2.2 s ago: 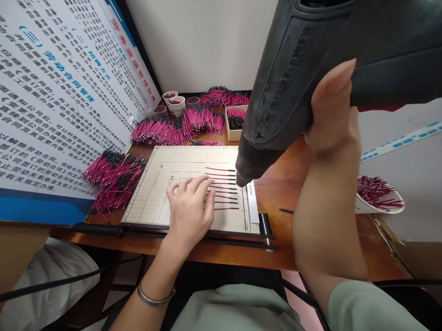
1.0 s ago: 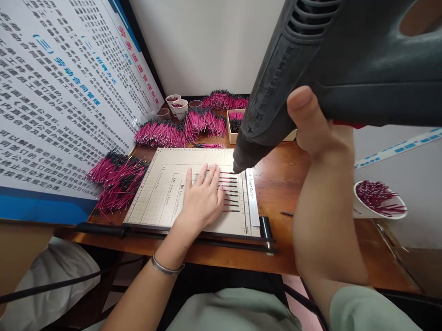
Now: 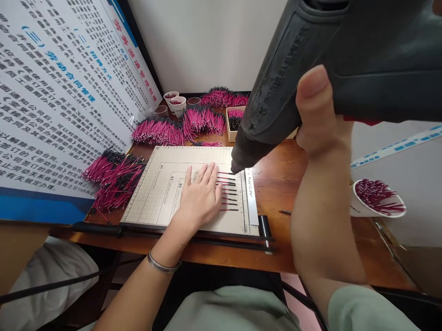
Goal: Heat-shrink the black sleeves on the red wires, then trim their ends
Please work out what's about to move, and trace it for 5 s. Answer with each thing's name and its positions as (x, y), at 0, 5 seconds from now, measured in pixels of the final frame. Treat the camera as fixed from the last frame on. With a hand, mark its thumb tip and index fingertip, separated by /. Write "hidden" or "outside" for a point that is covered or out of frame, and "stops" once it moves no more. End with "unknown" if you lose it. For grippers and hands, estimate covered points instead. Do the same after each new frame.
right hand: (309, 67)/(301, 30) (319, 63)/(308, 17)

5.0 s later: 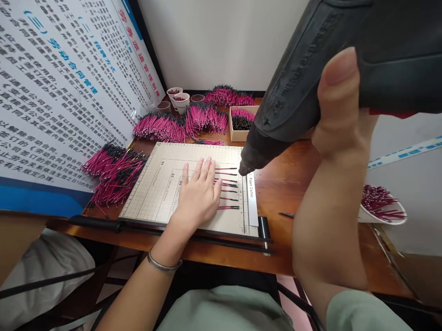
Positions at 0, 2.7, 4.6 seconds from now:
black heat gun: (325, 64) (345, 57) (338, 107)
right hand: (334, 63)/(324, 15) (328, 51)/(351, 25) (326, 113)/(398, 46)

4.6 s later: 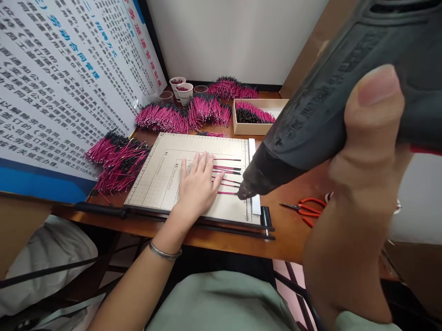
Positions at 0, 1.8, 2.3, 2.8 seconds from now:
black heat gun: (349, 97) (334, 113) (327, 128) (323, 131)
small bunch of red wires with black sleeves: (224, 177) (225, 180) (225, 179) (229, 198)
left hand: (222, 173)/(211, 155) (300, 189)/(292, 200) (227, 157)/(228, 161) (229, 195)/(226, 196)
right hand: (336, 103)/(416, 33) (335, 133)/(315, 117) (324, 142)/(308, 126) (323, 148)/(293, 136)

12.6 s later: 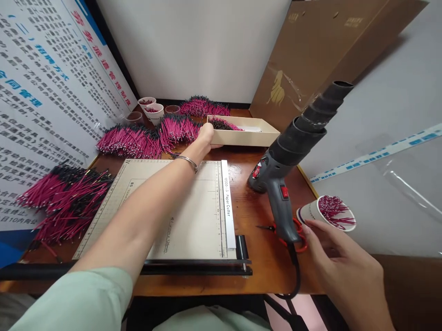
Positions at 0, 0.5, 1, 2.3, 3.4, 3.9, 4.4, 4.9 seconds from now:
black heat gun: (283, 158) (283, 158) (283, 158) (287, 166) stops
shallow cardboard tray of wires: (242, 131) (194, 134) hidden (170, 219) stops
red-handled scissors: (282, 232) (282, 232) (282, 232) (282, 232) (282, 232) (265, 244) (278, 241) (262, 180)
left hand: (218, 123)/(217, 125) (151, 141)/(155, 135) unknown
right hand: (303, 229)/(300, 224) (274, 233)/(269, 236) (265, 225)/(263, 232) (286, 226)/(295, 212) (280, 251)/(259, 237) (273, 235)/(261, 229) (270, 228)/(263, 215) (259, 174)/(250, 165)

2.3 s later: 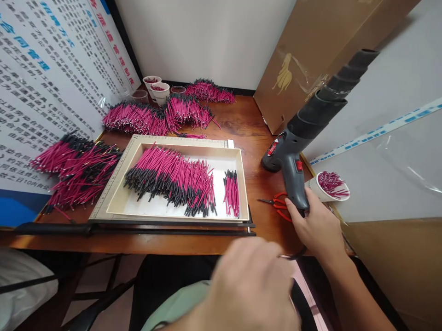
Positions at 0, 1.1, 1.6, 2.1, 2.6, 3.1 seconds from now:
red-handled scissors: (280, 204) (280, 204) (267, 216) (281, 209) (271, 151) (257, 163)
left hand: (260, 261)/(273, 256) (277, 244)/(275, 232) (208, 219)/(215, 213) (210, 187)/(210, 195) (217, 178)/(217, 186) (224, 182)/(223, 186)
right hand: (288, 198)/(296, 188) (282, 219)/(263, 207) (276, 207)/(264, 203) (276, 195)/(268, 187) (271, 141)/(261, 135) (255, 148)/(252, 151)

